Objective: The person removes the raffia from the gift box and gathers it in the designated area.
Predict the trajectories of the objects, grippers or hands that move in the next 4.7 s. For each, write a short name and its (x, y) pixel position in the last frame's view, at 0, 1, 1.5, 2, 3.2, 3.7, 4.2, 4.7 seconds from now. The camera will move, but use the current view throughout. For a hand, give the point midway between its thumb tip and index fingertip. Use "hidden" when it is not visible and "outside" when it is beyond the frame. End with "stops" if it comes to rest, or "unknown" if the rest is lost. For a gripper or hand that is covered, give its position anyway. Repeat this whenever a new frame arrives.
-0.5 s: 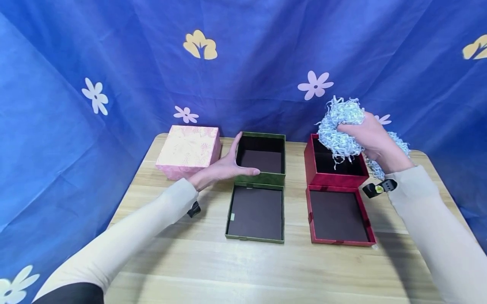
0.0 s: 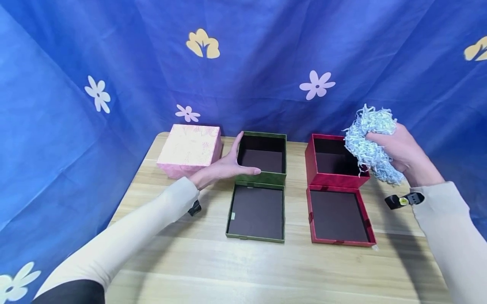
light blue raffia bunch: (370, 140) (413, 180) (405, 191) (401, 193) stops
left hand: (237, 149) (237, 150) (237, 150) (237, 150) (237, 150) (234, 150) (230, 146) (222, 139)
right hand: (356, 131) (404, 173) (403, 176) (402, 179) (397, 178) (397, 175) (399, 172) (373, 165)

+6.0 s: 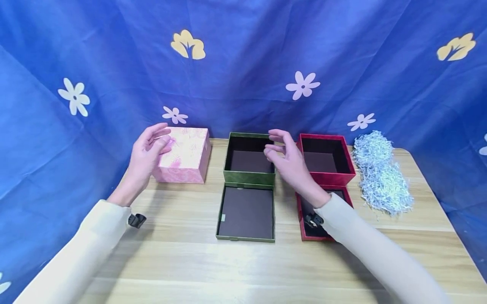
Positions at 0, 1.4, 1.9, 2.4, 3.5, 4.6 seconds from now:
pink gift box lid: (180, 149) (177, 150) (176, 150) (176, 148) (167, 134) (148, 167)
left hand: (155, 129) (142, 140) (142, 140) (141, 139) (123, 136) (100, 154)
right hand: (255, 141) (187, 145) (186, 146) (185, 145) (181, 138) (180, 164)

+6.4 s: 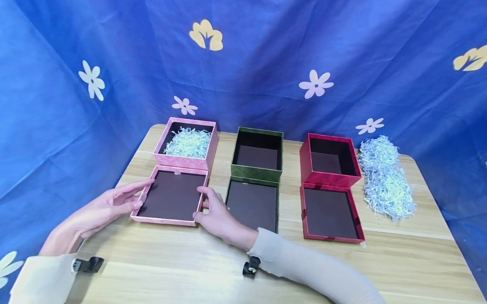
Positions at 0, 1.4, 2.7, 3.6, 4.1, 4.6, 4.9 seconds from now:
light blue raffia bunch: (188, 144) (188, 144) (181, 144) (172, 137) (173, 138) (174, 138) (178, 136)
left hand: (131, 192) (131, 169) (160, 134) stops
right hand: (181, 203) (182, 173) (166, 130) (155, 140) (156, 141) (158, 134) (163, 127)

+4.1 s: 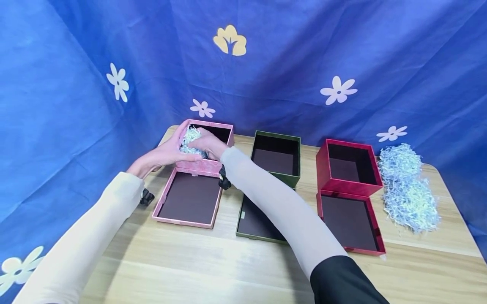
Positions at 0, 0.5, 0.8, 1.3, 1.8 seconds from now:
light blue raffia bunch: (193, 141) (194, 141) (198, 138) (204, 129) (218, 121)
right hand: (174, 142) (177, 136) (182, 129) (190, 114) (206, 106)

